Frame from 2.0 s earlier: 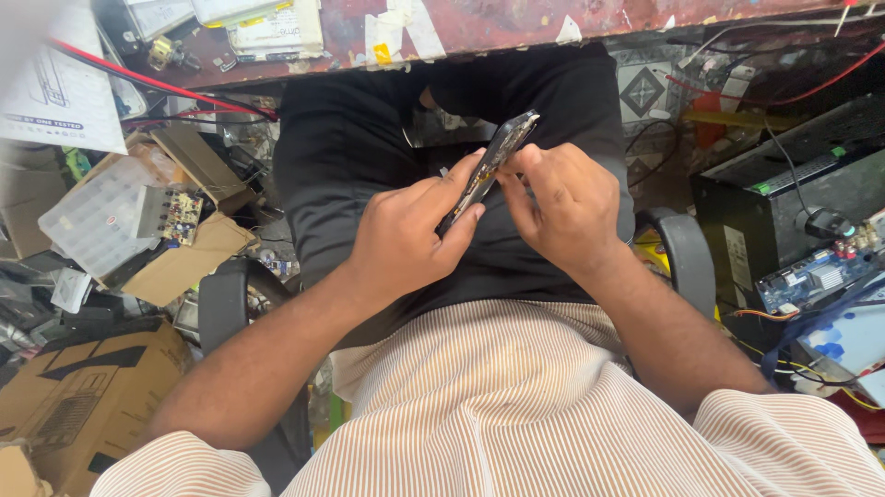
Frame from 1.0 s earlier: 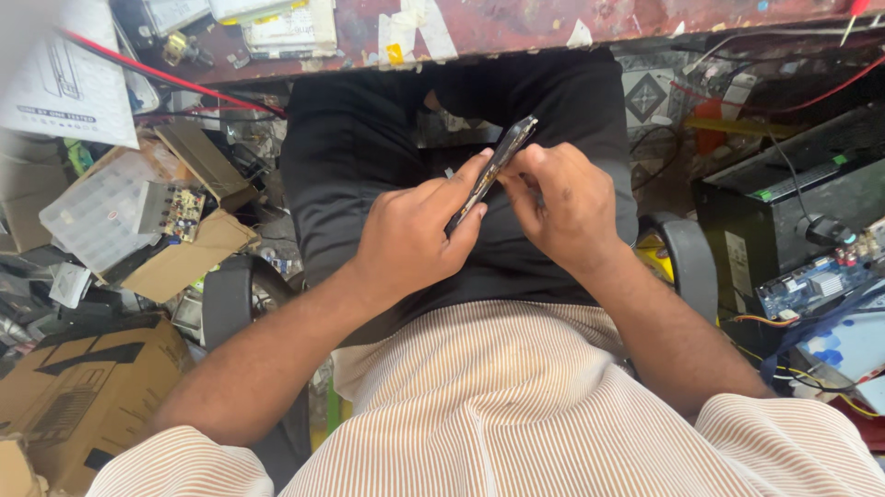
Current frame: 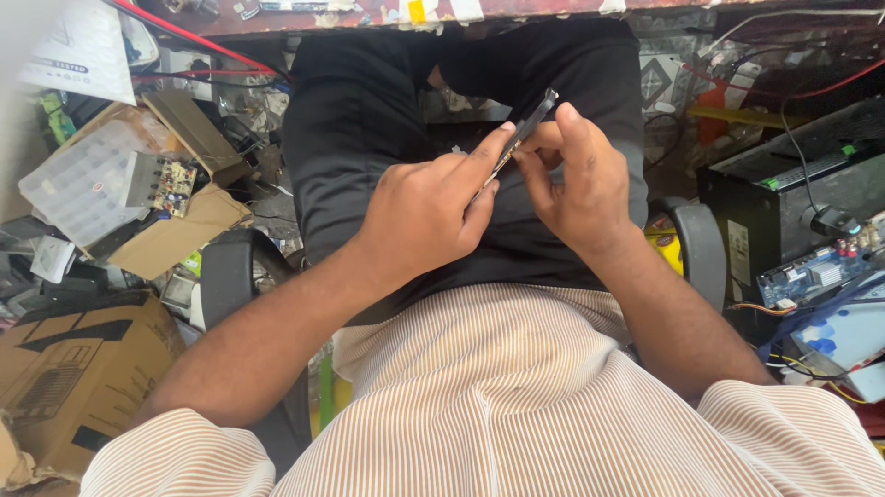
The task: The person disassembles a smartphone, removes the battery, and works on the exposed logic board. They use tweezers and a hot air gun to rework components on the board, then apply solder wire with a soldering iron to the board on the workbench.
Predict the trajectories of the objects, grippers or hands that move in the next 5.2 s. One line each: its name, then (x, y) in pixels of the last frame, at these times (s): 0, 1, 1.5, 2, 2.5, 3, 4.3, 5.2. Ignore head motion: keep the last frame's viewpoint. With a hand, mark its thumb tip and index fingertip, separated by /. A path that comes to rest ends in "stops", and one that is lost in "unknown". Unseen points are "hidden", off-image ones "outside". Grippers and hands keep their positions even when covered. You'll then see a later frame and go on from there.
opened smartphone with white battery: (514, 141) (479, 165) (471, 180) (426, 141) (415, 135) (441, 151) (483, 152) (494, 122)
phone logic board with copper shield: hidden (480, 114) (478, 130) (439, 116) (410, 106) (443, 114) (488, 96) (503, 100)
left hand: (491, 186)/(508, 120) (489, 151)/(475, 114) (455, 151)/(460, 128) (454, 109)/(453, 75) (416, 107)/(413, 79) (447, 129)/(449, 100) (475, 127)/(469, 88) (483, 127)/(483, 88)
right hand: (521, 148)/(568, 99) (507, 170)/(528, 127) (499, 179)/(521, 167) (464, 131)/(475, 121) (482, 119)/(475, 106) (524, 122)/(513, 106) outside outside

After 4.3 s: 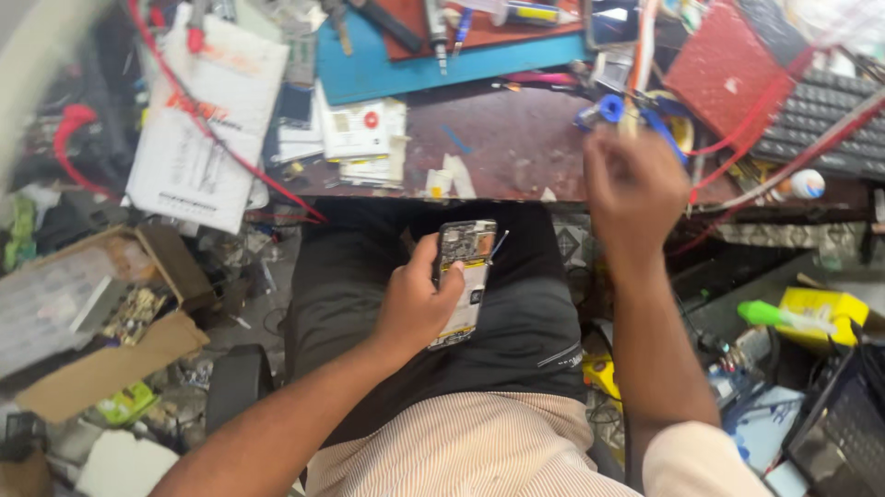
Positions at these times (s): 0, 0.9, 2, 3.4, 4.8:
opened smartphone with white battery: (463, 283) (469, 262) (490, 304) (492, 307) (455, 316)
phone logic board with copper shield: (467, 244) (476, 248) (494, 267) (495, 272) (459, 276)
curved metal tweezers: hidden hidden (626, 347) (592, 345) (556, 352)
left hand: (458, 264)/(453, 239) (462, 266)/(461, 239) (483, 296)/(483, 267) (478, 297)/(482, 266) (445, 300)/(452, 271)
right hand: (593, 135)/(605, 131) (643, 55)/(644, 27) (546, 317)/(580, 315) (534, 310)/(565, 308) (492, 326)/(533, 331)

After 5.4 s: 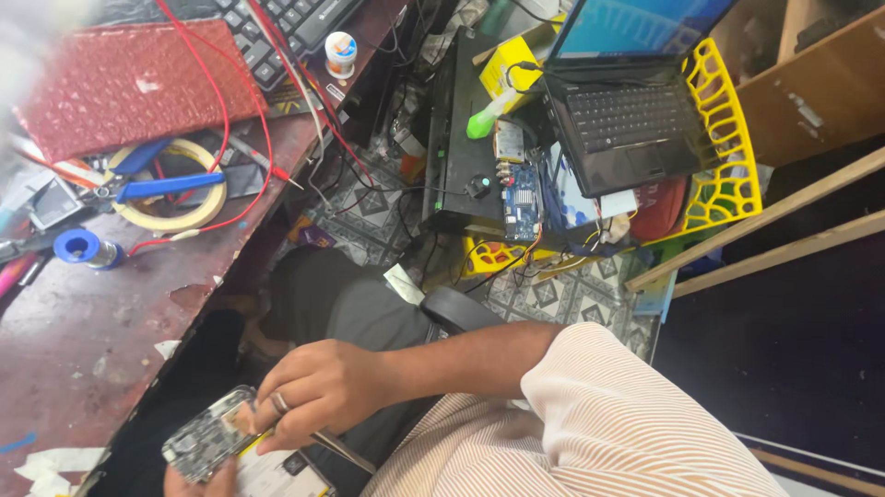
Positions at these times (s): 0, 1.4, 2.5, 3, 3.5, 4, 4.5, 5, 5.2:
opened smartphone with white battery: (260, 463) (265, 436) hidden hidden hidden hidden hidden hidden hidden
phone logic board with copper shield: (214, 435) (278, 388) (197, 389) (201, 415) (205, 398) (215, 430) (143, 415) (82, 358) (81, 364)
curved metal tweezers: (329, 442) (356, 376) (297, 382) (289, 375) (298, 373) (314, 393) (256, 374) (302, 281) (298, 277)
left hand: (227, 443)/(206, 417) (259, 429)/(218, 422) unknown
right hand: (265, 448)/(277, 437) (304, 380)/(327, 364) (226, 374)/(260, 366) (229, 386)/(272, 382) (241, 375)/(278, 370) (267, 402)/(292, 393) (198, 412)/(225, 380) (239, 271)/(223, 273) (232, 276)/(230, 266)

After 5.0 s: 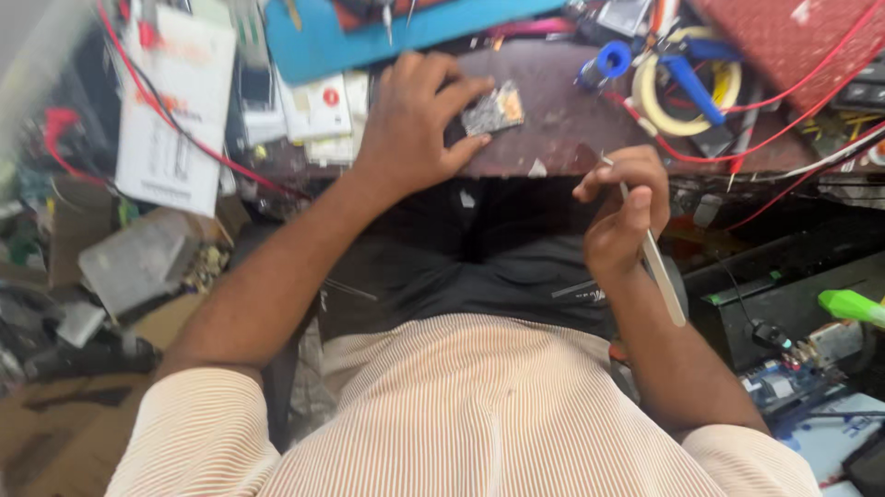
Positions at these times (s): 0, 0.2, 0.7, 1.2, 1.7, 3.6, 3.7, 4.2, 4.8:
curved metal tweezers: (647, 242) (636, 231) (589, 232) (544, 260) (385, 115) (377, 130) (374, 129) (392, 132) (357, 129)
left hand: (483, 143)/(491, 80) (486, 153)/(488, 83) (484, 172)/(498, 136) (495, 234)/(514, 200) (409, 125)/(393, 104) (402, 139)/(393, 118) (400, 139)/(391, 116) (419, 140)/(413, 120) (394, 128)/(401, 102)
right hand: (635, 187)/(610, 169) (606, 176)/(615, 169) (538, 198)/(538, 185) (494, 240)/(518, 220) (520, 149)/(532, 113) unknown

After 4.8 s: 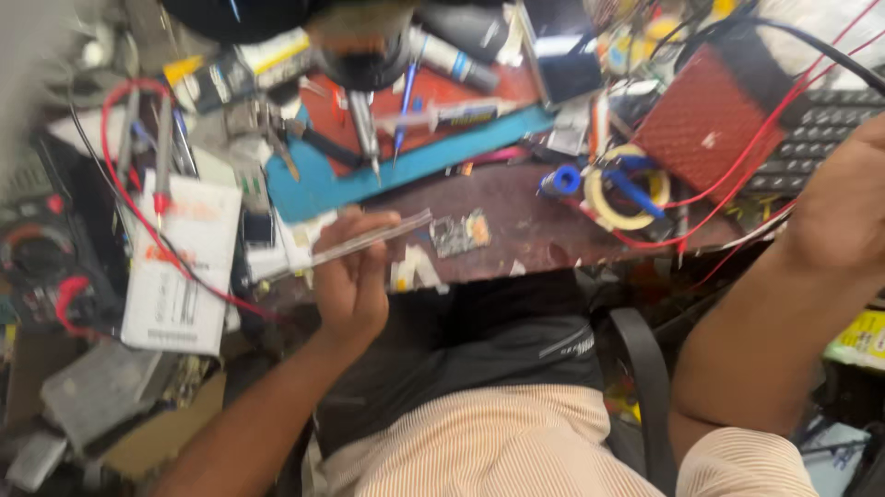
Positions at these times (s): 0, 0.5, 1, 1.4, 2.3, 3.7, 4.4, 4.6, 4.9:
curved metal tweezers: (348, 246) (369, 235) (407, 255) (396, 267) (400, 272) (407, 273) stops
black hot air gun with metal nozzle: hidden (629, 192) (598, 235) (598, 243) (599, 248) (570, 246) stops
left hand: (382, 241)/(387, 219) (406, 239)/(382, 220) (427, 257)/(406, 244) (430, 262)/(413, 251) (434, 263)/(419, 258) (439, 262)/(426, 258) stops
right hand: outside/(859, 73) (722, 238)/(666, 183) (658, 270)/(599, 217) (674, 274)/(613, 221) (681, 272)/(626, 225) (638, 292)/(583, 227) (630, 284)/(577, 222) stops

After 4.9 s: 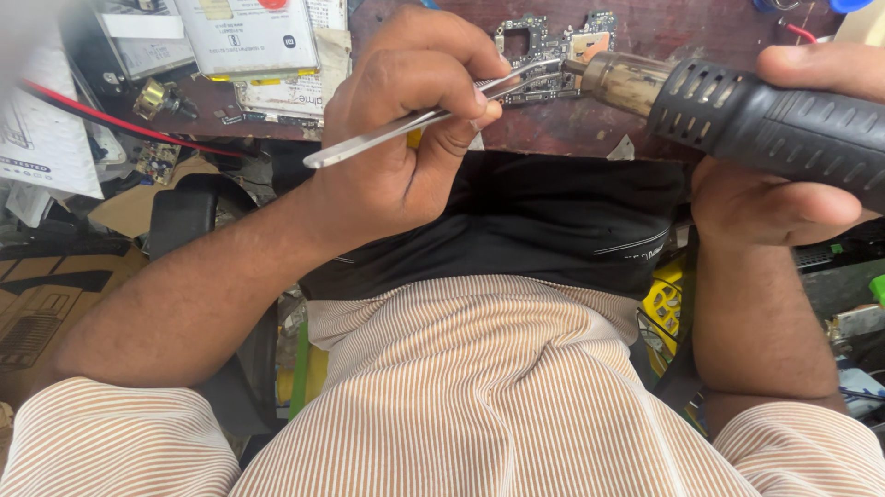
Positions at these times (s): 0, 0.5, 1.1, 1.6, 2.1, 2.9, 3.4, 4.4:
right hand: (840, 244)/(786, 76) (858, 236)/(790, 69) (858, 229)/(794, 64) (859, 229)/(786, 61) (856, 228)/(796, 58) (852, 225)/(791, 55) (857, 228)/(789, 58) (861, 215)/(791, 55)

